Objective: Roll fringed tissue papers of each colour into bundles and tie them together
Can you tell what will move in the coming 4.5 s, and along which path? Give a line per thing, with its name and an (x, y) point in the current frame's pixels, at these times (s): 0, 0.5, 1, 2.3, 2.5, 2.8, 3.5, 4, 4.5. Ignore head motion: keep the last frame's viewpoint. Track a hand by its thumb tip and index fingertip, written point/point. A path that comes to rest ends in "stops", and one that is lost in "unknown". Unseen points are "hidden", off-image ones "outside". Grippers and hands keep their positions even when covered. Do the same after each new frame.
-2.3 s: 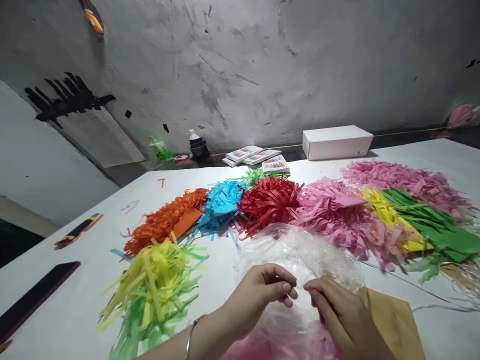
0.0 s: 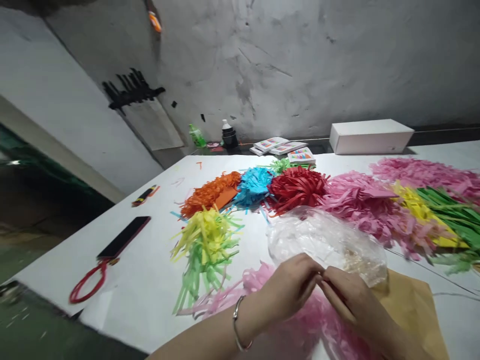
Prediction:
pink tissue tassel: (315, 318) (229, 226) (213, 230) stops
pink fringed tissue sheet: (251, 290) (261, 304) (270, 308) (261, 304) (262, 307) (260, 302) (258, 300) (258, 293) (258, 292)
left hand: (316, 277)/(325, 275) (183, 226)/(187, 224) (257, 348)/(257, 322) (255, 338)/(260, 334) (252, 348)/(259, 339) (245, 319)/(253, 323) (244, 292)/(245, 297) (246, 278)/(243, 283) (249, 300)/(252, 291)
right hand: (320, 282)/(322, 294) (288, 347)/(270, 331) (289, 324)/(292, 305) (270, 348)/(258, 330) (270, 346)/(260, 338) (271, 324)/(262, 331) (274, 299)/(270, 302) (278, 284)/(274, 292) (260, 305)/(258, 318)

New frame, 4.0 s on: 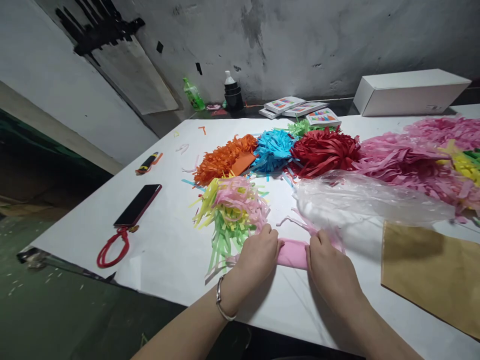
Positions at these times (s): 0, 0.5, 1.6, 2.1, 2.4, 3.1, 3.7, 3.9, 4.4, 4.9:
pink fringed tissue sheet: (293, 253) (296, 253) (297, 265) (299, 270) (301, 267) (296, 265) (303, 266) (303, 266) (310, 265) (357, 283)
left hand: (278, 240)/(274, 244) (287, 259)/(290, 251) (296, 265)/(291, 256) (287, 267)/(287, 273) (281, 259)/(283, 263) (290, 261)/(291, 267) (287, 257)/(288, 261) (293, 265)/(291, 272) (308, 260)/(303, 268) (377, 242)/(349, 247)
right hand: (317, 245)/(311, 252) (303, 264)/(299, 274) (304, 267)/(302, 279) (322, 268)/(316, 277) (320, 264)/(318, 278) (305, 266)/(303, 279) (317, 261)/(315, 272) (317, 264)/(311, 274) (321, 266)/(312, 271) (367, 251)/(353, 240)

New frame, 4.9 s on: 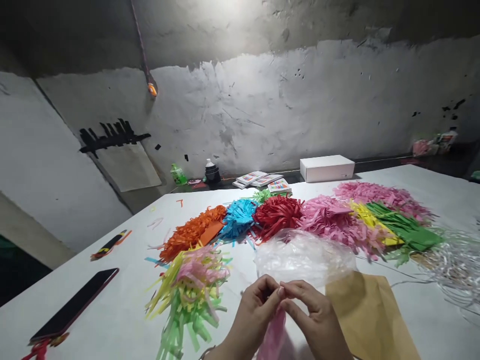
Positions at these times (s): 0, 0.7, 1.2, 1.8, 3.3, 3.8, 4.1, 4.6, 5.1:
pink fringed tissue sheet: (275, 330) (313, 275) (319, 299) (323, 303) (308, 293) (311, 289) (311, 294) (301, 285) (233, 281)
clear plastic bag: (304, 260) (304, 260) (310, 268) (310, 272) (304, 261) stops
left hand: (287, 288)/(281, 300) (305, 265)/(305, 267) (298, 257)/(305, 258) (308, 261)/(311, 264) (299, 275)/(299, 272) (299, 271)/(300, 269) (292, 276)/(299, 274) (280, 261)/(280, 269) (246, 239)/(251, 238)
right hand: (287, 300)/(278, 292) (308, 236)/(307, 250) (308, 275)/(314, 290) (310, 277)/(311, 290) (301, 272)/(306, 287) (301, 271)/(305, 284) (302, 276)/(303, 287) (296, 272)/(294, 279) (294, 253)/(288, 252)

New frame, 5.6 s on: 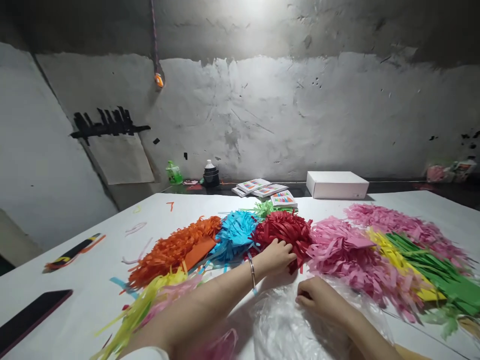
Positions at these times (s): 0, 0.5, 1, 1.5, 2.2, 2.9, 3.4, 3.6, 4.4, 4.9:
red fringed tissue stack: (283, 236) (284, 235) (290, 248) (288, 254) stops
left hand: (290, 268)/(292, 260) (291, 253)/(294, 253) (299, 279)/(302, 260) (296, 277)/(297, 271) (297, 284)/(294, 280) (296, 279)/(294, 286) stops
right hand: (301, 301)/(299, 307) (303, 289)/(301, 297) (306, 270)/(301, 275) (306, 271)/(306, 279) (298, 278)/(297, 266) (302, 273)/(298, 281) (300, 283)/(302, 287) (301, 282)/(301, 287) (300, 283)/(301, 291) (300, 285)/(300, 291)

